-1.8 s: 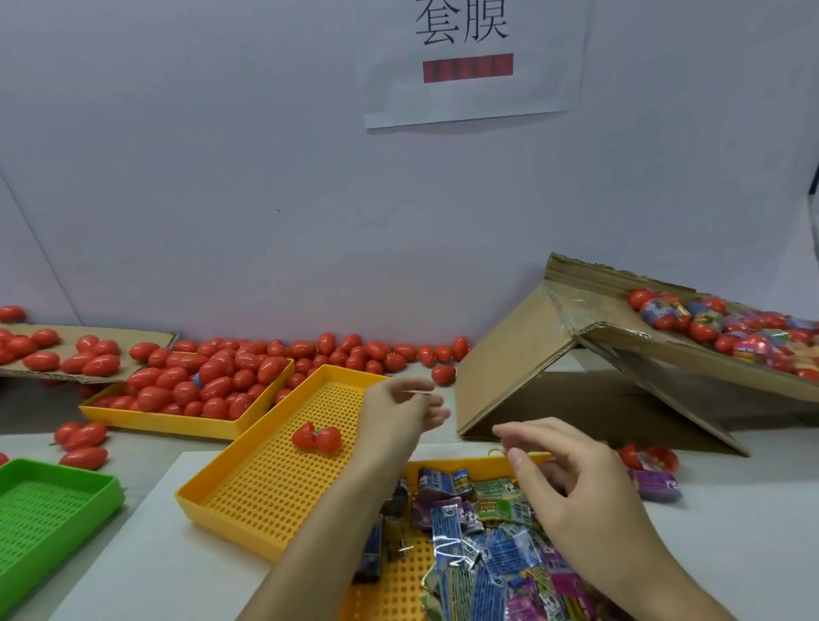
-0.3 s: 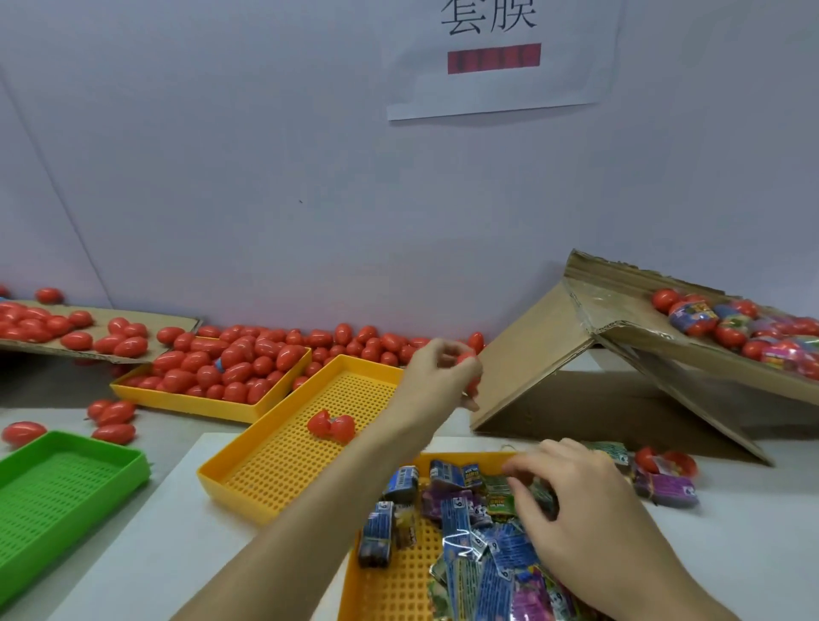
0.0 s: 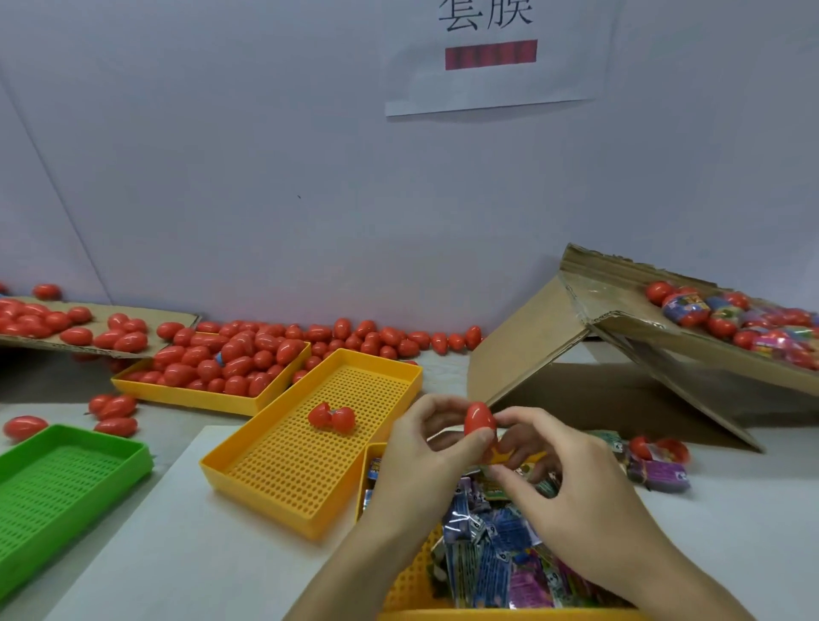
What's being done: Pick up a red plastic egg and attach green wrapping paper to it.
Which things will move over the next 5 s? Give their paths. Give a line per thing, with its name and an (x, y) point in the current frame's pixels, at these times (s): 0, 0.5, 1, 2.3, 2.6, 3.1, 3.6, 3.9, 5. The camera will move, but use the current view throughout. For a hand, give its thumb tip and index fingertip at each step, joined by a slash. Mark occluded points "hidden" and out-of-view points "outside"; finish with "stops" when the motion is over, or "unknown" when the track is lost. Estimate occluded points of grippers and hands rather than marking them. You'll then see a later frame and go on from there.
red plastic egg: (480, 423) (485, 444) (503, 429) (489, 440) (480, 438) (448, 416) (449, 418) (446, 426) (441, 443)
green wrapper sleeve: hidden hidden hidden hidden hidden hidden (541, 476) (548, 466) (500, 452)
left hand: (491, 431)/(478, 407) (503, 439)/(496, 430) (498, 441)/(497, 416) (496, 434)/(502, 431) (474, 426)/(496, 422) (472, 414)/(456, 410) (479, 416)/(470, 410) (458, 422)/(468, 418) (500, 441)/(493, 458)
right hand: (482, 470)/(482, 425) (485, 471)/(473, 417) (505, 448)/(494, 396) (478, 468)/(484, 413) (482, 460)/(480, 411) (481, 487)/(482, 477) (504, 468)/(500, 477) (504, 466)/(504, 472) (512, 435)/(504, 436)

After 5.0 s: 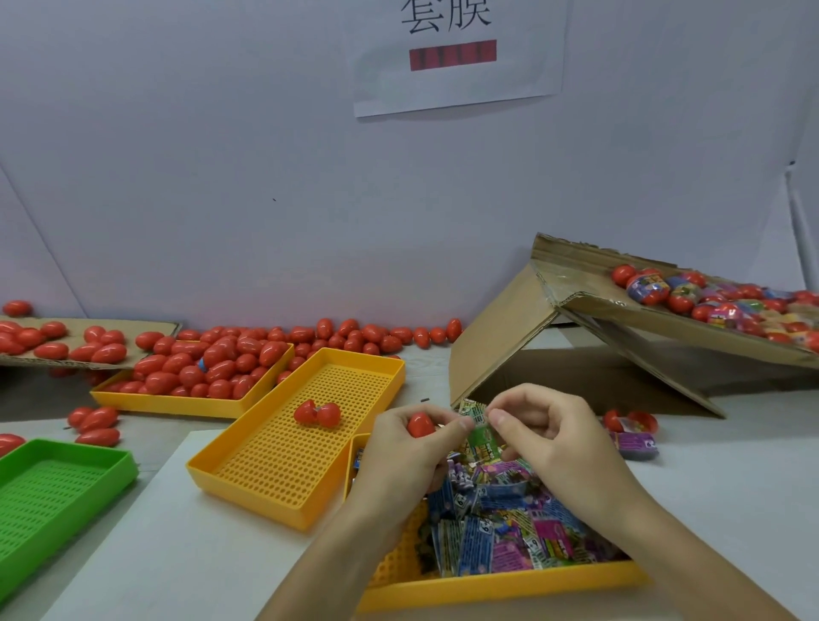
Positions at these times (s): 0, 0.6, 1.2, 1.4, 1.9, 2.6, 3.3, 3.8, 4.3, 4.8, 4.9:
red plastic egg: (421, 426) (442, 449) (428, 428) (425, 427) (422, 423) (436, 435) (428, 428) (440, 437) (431, 430) (440, 434) (444, 431)
green wrapper sleeve: (477, 430) (500, 426) (475, 425) (472, 424) (481, 413) (470, 429) (470, 426) (476, 436) (469, 430) (475, 425) (491, 413)
left hand: (478, 420)/(471, 436) (488, 460)/(473, 428) (468, 418)/(469, 429) (463, 418)/(463, 432) (468, 409)/(469, 427) (468, 429)/(477, 418) (463, 420)/(469, 419) (467, 435)/(473, 422) (465, 423)/(468, 418) (479, 431)/(474, 424) (478, 425)/(467, 417)
right hand: (488, 414)/(481, 415) (500, 418)/(496, 395) (492, 417)/(494, 368) (492, 415)/(488, 376) (497, 414)/(487, 372) (481, 424)/(483, 385) (478, 426)/(472, 418) (480, 423)/(476, 400) (477, 422)/(471, 425) (484, 421)/(472, 427) (497, 405)/(485, 408)

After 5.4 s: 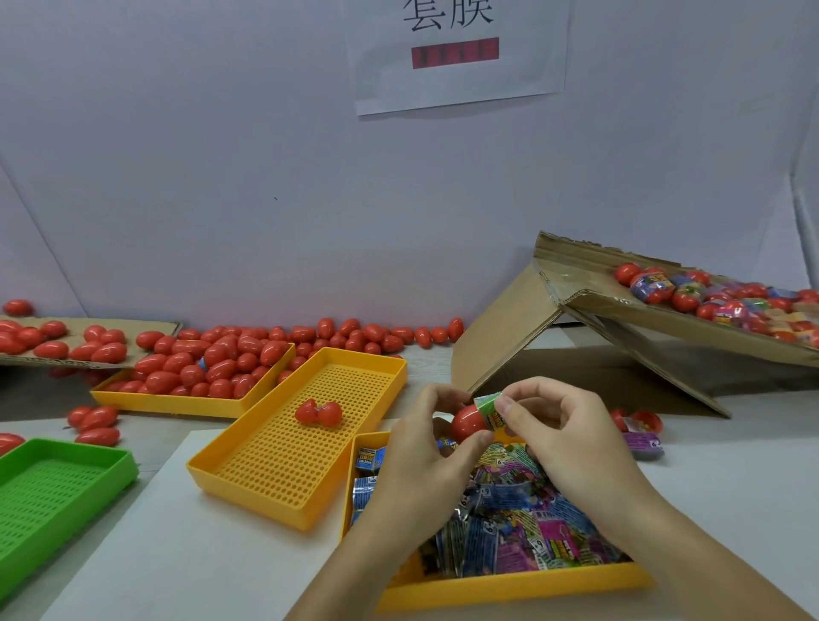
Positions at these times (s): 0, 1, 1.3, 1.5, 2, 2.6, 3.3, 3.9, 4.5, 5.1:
green wrapper sleeve: (491, 411) (495, 407) (494, 409) (493, 410) (496, 409) (480, 407) (477, 414) (466, 425) (476, 420) (481, 420)
left hand: (495, 430)/(478, 401) (497, 433)/(474, 402) (499, 437)/(474, 401) (500, 439)/(474, 401) (503, 435)/(483, 406) (468, 398)/(478, 401) (487, 406)/(498, 443) (500, 420)/(503, 466) (504, 422)/(514, 463) (468, 399)/(504, 415)
right hand: (497, 398)/(492, 403) (496, 408)/(488, 387) (498, 412)/(487, 387) (492, 414)/(485, 390) (489, 422)/(479, 390) (464, 442)/(475, 398) (476, 446)/(467, 399) (478, 461)/(458, 405) (479, 450)/(466, 407) (464, 438)/(464, 392)

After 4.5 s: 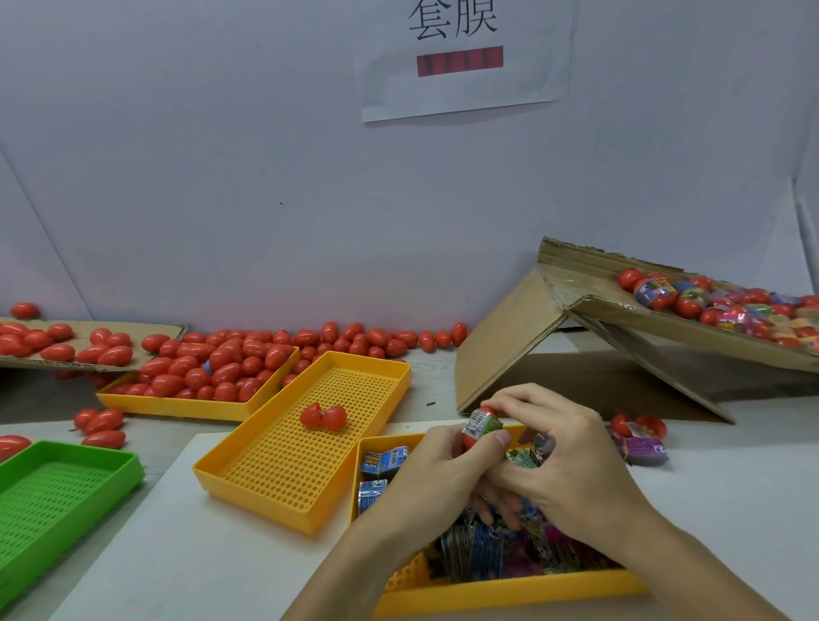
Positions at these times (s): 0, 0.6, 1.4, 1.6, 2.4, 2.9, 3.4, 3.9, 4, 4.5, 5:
red plastic egg: (481, 426) (486, 419) (484, 421) (484, 417) (489, 411) (488, 413) (484, 418) (481, 415) (483, 410) (472, 410) (429, 402)
green wrapper sleeve: (481, 425) (487, 424) (484, 420) (484, 417) (491, 407) (488, 413) (475, 418) (481, 412) (483, 408) (472, 404) (426, 393)
left hand: (510, 427)/(520, 467) (474, 403)/(509, 419) (473, 397)/(511, 435) (470, 393)/(519, 419) (475, 411)/(485, 411) (469, 415)/(478, 424) (491, 412)/(497, 419) (467, 400)/(509, 409) (470, 404)/(493, 405) (463, 400)/(492, 406) (444, 387)/(432, 392)
right hand: (484, 454)/(472, 411) (470, 443)/(470, 397) (473, 444)/(469, 397) (477, 438)/(468, 392) (485, 429)/(479, 385) (482, 437)/(476, 388) (471, 443)/(471, 399) (476, 441)/(472, 384) (480, 434)/(476, 381) (484, 424)/(474, 382) (506, 406)/(487, 376)

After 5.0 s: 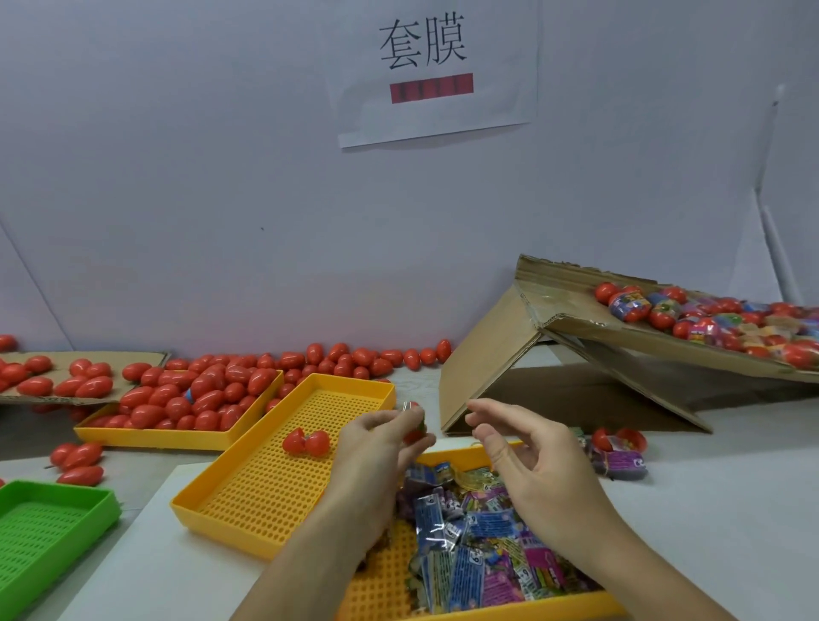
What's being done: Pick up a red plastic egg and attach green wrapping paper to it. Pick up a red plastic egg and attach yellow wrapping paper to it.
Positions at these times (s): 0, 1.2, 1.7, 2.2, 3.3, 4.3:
red plastic egg: (412, 423) (592, 289) stops
green wrapper sleeve: (409, 414) (593, 283) stops
red plastic egg: (429, 357) (431, 354) (429, 340) (427, 430) (490, 442) (490, 439)
left hand: (424, 409)/(413, 414) (429, 360)/(429, 349) (442, 340)/(430, 344) (456, 415)/(454, 433) (463, 459)/(462, 457) (432, 439)/(434, 440)
right hand: (482, 429)/(464, 397) (452, 475)/(429, 472) (457, 465)/(436, 462) (469, 463)/(464, 458) (481, 432)/(479, 443) (497, 421)/(487, 416)

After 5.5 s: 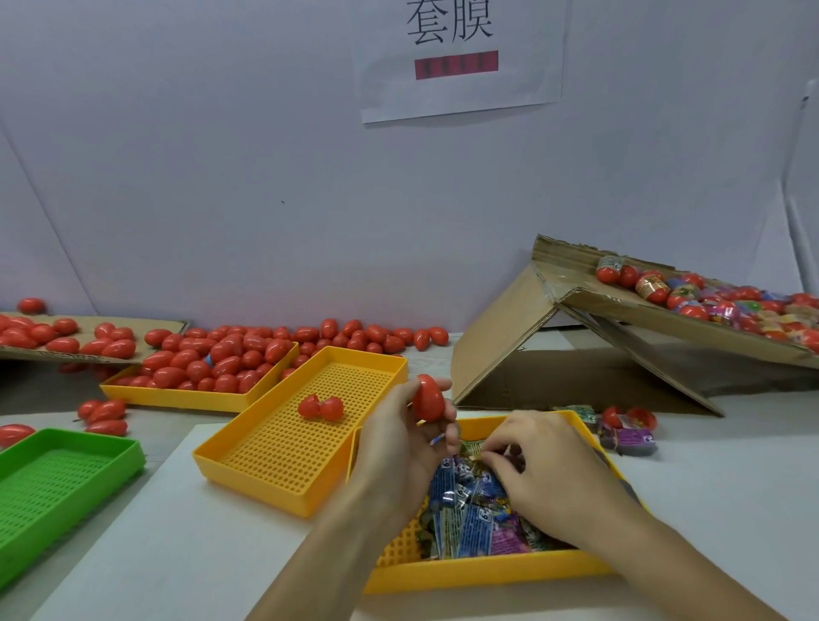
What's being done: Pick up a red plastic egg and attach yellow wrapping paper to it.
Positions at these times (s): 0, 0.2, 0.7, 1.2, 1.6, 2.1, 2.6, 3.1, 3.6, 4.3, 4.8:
red plastic egg: (427, 398) (425, 402) (442, 430) (435, 423) (436, 424) (434, 423) (438, 423) (445, 428) (431, 419) (428, 418) (451, 449)
yellow wrapper sleeve: (493, 453) (499, 414) (490, 415) (483, 411) (490, 413) (494, 419) (486, 408) (490, 418) (487, 397) (479, 409) (493, 418)
left hand: (424, 381)/(452, 388) (427, 382)/(439, 391) (496, 416)/(496, 433) (499, 415)/(485, 415) (503, 417)/(491, 416) (487, 406)/(490, 409) (475, 398)/(482, 407) (478, 402)/(480, 410) (477, 400)/(481, 405) (469, 407)/(472, 428) (484, 427)/(482, 437)
right hand: (477, 444)/(475, 455) (508, 402)/(500, 414) (499, 399)/(485, 398) (501, 400)/(488, 409) (503, 404)/(489, 422) (509, 402)/(496, 422) (499, 417)/(490, 432) (503, 411)/(501, 448) (502, 417)/(468, 384) (504, 420)/(472, 417) (514, 395)/(488, 372)

